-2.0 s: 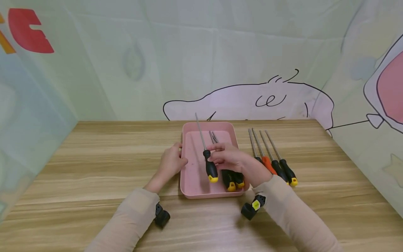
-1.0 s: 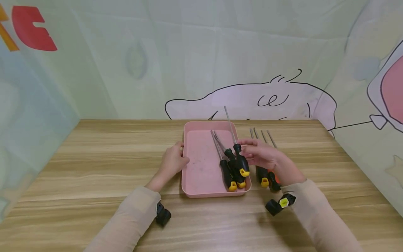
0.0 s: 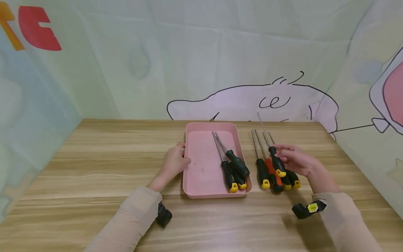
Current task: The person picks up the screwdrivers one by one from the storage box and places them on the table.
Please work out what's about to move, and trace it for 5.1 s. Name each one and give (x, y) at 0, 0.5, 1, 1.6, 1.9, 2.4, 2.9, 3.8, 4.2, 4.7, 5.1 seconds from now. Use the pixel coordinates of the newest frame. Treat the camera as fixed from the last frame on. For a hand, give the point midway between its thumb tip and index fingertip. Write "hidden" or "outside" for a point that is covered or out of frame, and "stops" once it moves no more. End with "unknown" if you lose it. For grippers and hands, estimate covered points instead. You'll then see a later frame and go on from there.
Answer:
black and yellow screwdriver: (272, 150) (287, 153) (293, 157) (295, 162) stops
right hand: (265, 151) (279, 153) (283, 157) (285, 161) (287, 164) (286, 162) (281, 152) (233, 147) stops

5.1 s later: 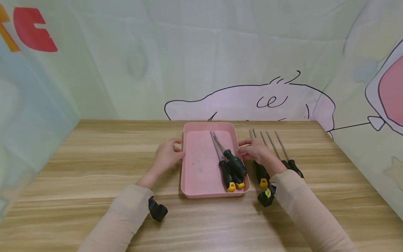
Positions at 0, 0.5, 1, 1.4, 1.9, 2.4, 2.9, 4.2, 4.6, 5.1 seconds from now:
dark green screwdriver: (227, 153) (227, 153) (227, 153) (227, 153) (227, 153) (227, 153) (228, 154) (232, 148) (236, 146) (226, 139)
left hand: (176, 147) (181, 140) (194, 144) (203, 146) (212, 151) (219, 155) (222, 154) (227, 150) (231, 150) (221, 140)

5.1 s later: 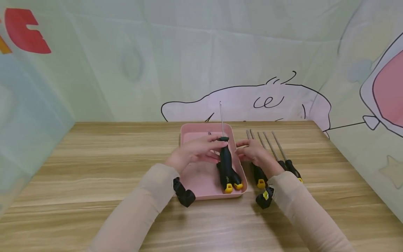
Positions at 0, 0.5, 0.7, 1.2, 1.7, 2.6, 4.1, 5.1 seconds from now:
dark green screwdriver: (224, 140) (203, 133) (194, 133) (179, 136) (170, 147) (168, 150) stops
left hand: (218, 142) (199, 134) (190, 135) (176, 138) (167, 150) (162, 154) (159, 154) (178, 141)

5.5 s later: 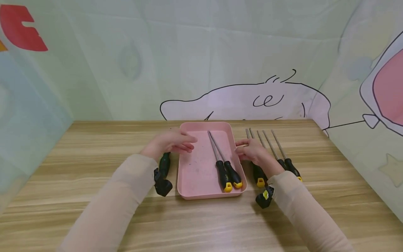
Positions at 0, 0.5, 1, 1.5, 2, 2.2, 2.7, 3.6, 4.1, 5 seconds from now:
black and yellow screwdriver: (219, 164) (219, 164) (219, 164) (219, 164) (219, 164) (219, 164) (218, 164) (215, 162) (213, 159) (207, 149)
left hand: (188, 140) (199, 147) (205, 152) (210, 159) (214, 160) (214, 160) (211, 160) (209, 158) (207, 156) (201, 146)

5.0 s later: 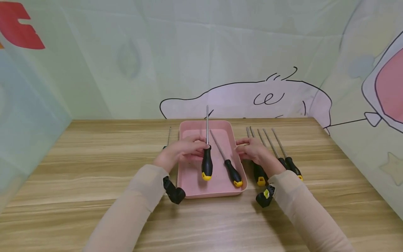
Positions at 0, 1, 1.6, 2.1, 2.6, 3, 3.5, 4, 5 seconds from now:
black and yellow screwdriver: (207, 148) (189, 140) (173, 138) (163, 145) (160, 150) (156, 154) (157, 156) (158, 157) (163, 154)
left hand: (201, 145) (183, 137) (168, 136) (158, 142) (153, 146) (151, 149) (152, 151) (153, 154) (150, 151)

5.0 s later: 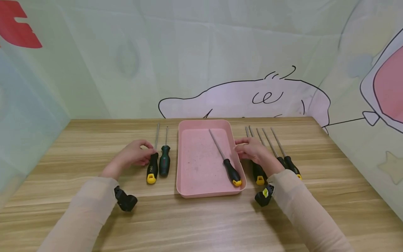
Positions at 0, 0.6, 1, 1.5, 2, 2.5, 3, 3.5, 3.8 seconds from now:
left hand: (149, 150) (153, 136) (164, 135) (179, 134) (197, 135) (208, 144) (212, 152) (219, 157) (225, 160)

